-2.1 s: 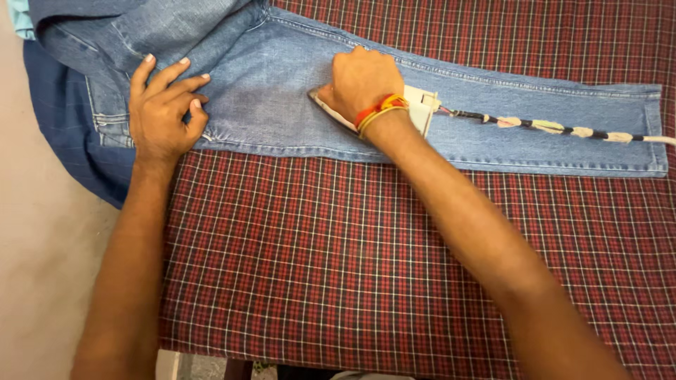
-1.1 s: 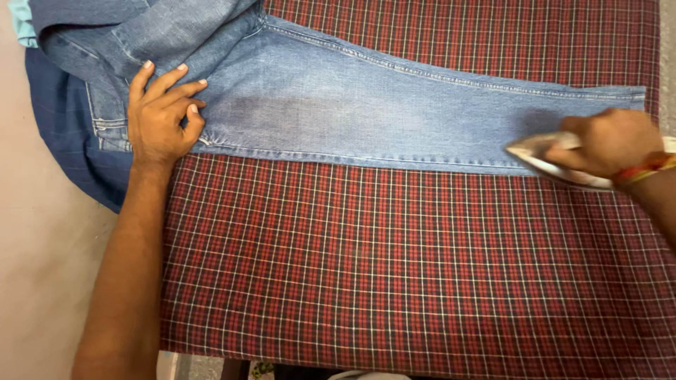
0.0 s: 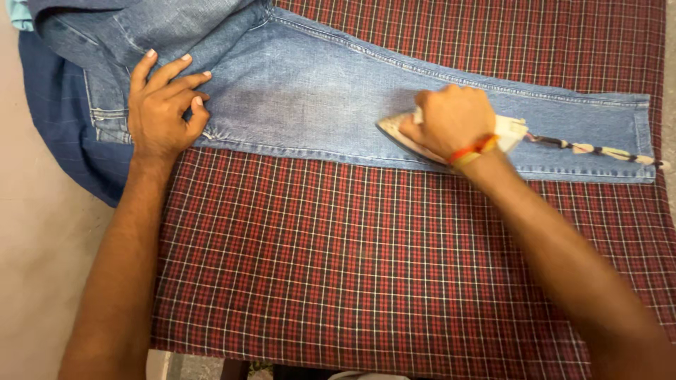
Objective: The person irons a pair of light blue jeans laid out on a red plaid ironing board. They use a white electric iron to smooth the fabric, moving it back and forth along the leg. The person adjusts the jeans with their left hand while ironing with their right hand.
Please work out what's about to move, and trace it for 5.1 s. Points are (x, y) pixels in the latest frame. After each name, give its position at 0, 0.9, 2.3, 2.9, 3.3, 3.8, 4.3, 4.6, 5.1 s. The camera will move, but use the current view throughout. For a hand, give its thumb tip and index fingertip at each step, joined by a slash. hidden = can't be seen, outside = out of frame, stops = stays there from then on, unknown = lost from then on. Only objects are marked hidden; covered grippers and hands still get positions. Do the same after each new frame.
white electric iron: (452, 135) (375, 62) (340, 79) (539, 116) (527, 118) (432, 81) (404, 61) (437, 101) (591, 127)
right hand: (403, 118)/(430, 115) (314, 36)/(345, 18) (282, 62)/(308, 49) (491, 101)/(524, 88) (484, 106)/(510, 95) (386, 56)/(412, 55) (353, 31)/(380, 18) (382, 85)/(420, 76) (557, 114)/(583, 102)

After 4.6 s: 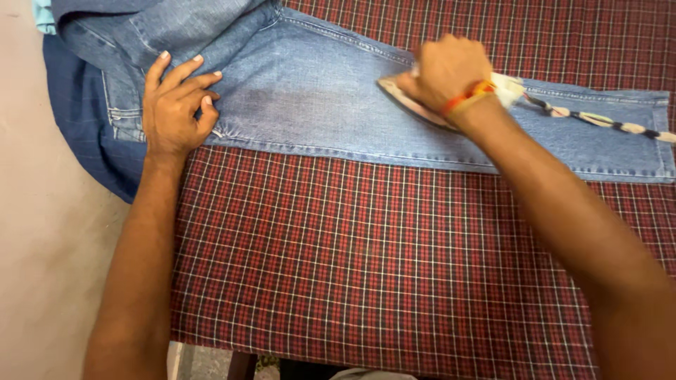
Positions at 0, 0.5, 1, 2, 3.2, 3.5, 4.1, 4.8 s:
white electric iron: (449, 98) (605, 124) (595, 126) (416, 67) (407, 65) (418, 83) (589, 131) (447, 64)
right hand: (393, 81)/(432, 73) (569, 111)/(596, 99) (549, 115)/(579, 102) (364, 35)/(392, 19) (357, 32)/(385, 23) (374, 63)/(406, 48) (571, 101)/(591, 111) (410, 32)/(438, 22)

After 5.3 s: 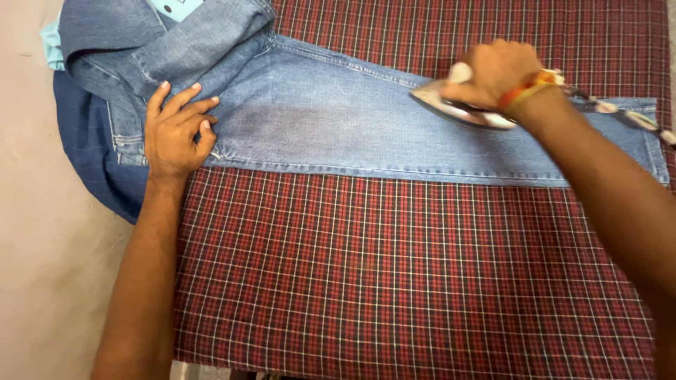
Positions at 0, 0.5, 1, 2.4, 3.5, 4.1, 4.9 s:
white electric iron: (481, 99) (595, 117) (541, 120) (436, 149) (419, 78) (531, 113) (587, 124)
left hand: (206, 122)/(212, 124) (209, 119)/(212, 123) (209, 119)/(212, 124) (320, 97)/(318, 59) (320, 95)/(318, 59) (320, 92)/(318, 56) (320, 87)/(318, 52)
right hand: (439, 93)/(473, 79) (567, 102)/(605, 93) (502, 124)/(530, 103) (392, 135)/(432, 134) (376, 42)/(410, 35) (488, 100)/(522, 88) (554, 118)/(587, 101)

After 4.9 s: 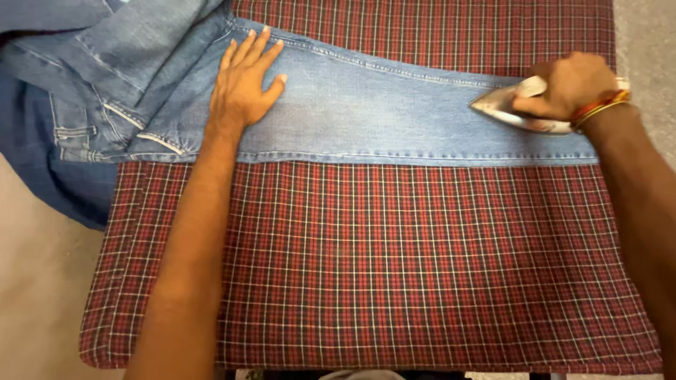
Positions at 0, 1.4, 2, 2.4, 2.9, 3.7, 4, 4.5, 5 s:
white electric iron: (543, 108) (415, 148) (595, 147) (604, 123) (597, 120) (494, 148) (435, 111) (397, 70) (442, 157)
right hand: (513, 103)/(541, 86) (375, 143)/(410, 134) (568, 137)/(598, 130) (613, 89)/(642, 76) (589, 77)/(618, 96) (455, 144)/(485, 124) (393, 97)/(428, 73) (358, 23)/(392, 27) (410, 139)/(428, 142)

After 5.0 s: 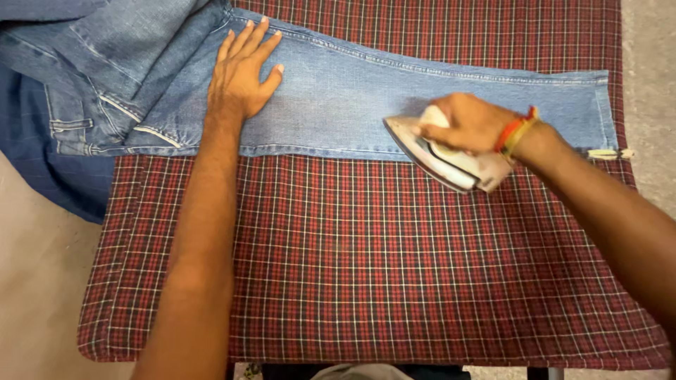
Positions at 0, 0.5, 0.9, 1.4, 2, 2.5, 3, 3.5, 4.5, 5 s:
white electric iron: (450, 150) (415, 136) (352, 88) (337, 96) (424, 151) (342, 139) (297, 137) (438, 148) (462, 132) (365, 92)
left hand: (280, 69)/(278, 33) (285, 68)/(281, 32) (282, 68)/(279, 33) (267, 60)/(256, 19) (265, 65)/(267, 26) (263, 66)/(265, 26) (260, 63)/(266, 26) (257, 60)/(262, 23) stops
right hand: (418, 131)/(435, 135) (386, 113)/(406, 105) (315, 48)/(345, 38) (300, 62)/(331, 57) (398, 151)/(418, 135) (308, 137)/(327, 121) (252, 132)/(273, 111) (416, 151)/(424, 140) (437, 134)/(457, 117) (332, 64)/(360, 46)

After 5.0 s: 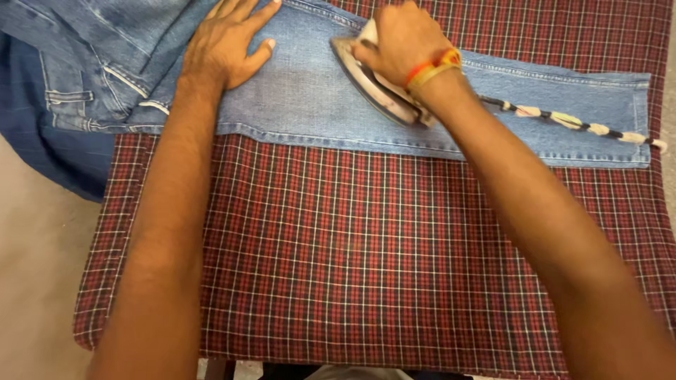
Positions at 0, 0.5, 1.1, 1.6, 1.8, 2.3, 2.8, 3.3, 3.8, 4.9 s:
white electric iron: (386, 79) (359, 55) (548, 96) (607, 156) (617, 135) (614, 81) (616, 143) (603, 183) (616, 170) (608, 88)
light blue jeans: (239, 59) (239, 59) (239, 59) (239, 59) (239, 59) (239, 59) (239, 59) (239, 59) (252, 73) (182, 189)
left hand: (272, 43)/outside (267, 44)/outside (265, 38)/outside (265, 39)/outside (264, 39)/outside (264, 35)/outside (264, 38)/outside (373, 155)/(377, 105) (375, 97)/(373, 101) (107, 217)/(141, 205)
right hand: (352, 47)/(383, 28) (321, 24)/(344, 3) (523, 78)/(557, 65) (594, 117)/(619, 147) (612, 86)/(633, 122) (610, 48)/(639, 47) (612, 94)/(627, 120) (588, 134)/(614, 155) (618, 127)/(639, 142) (497, 24)/outside

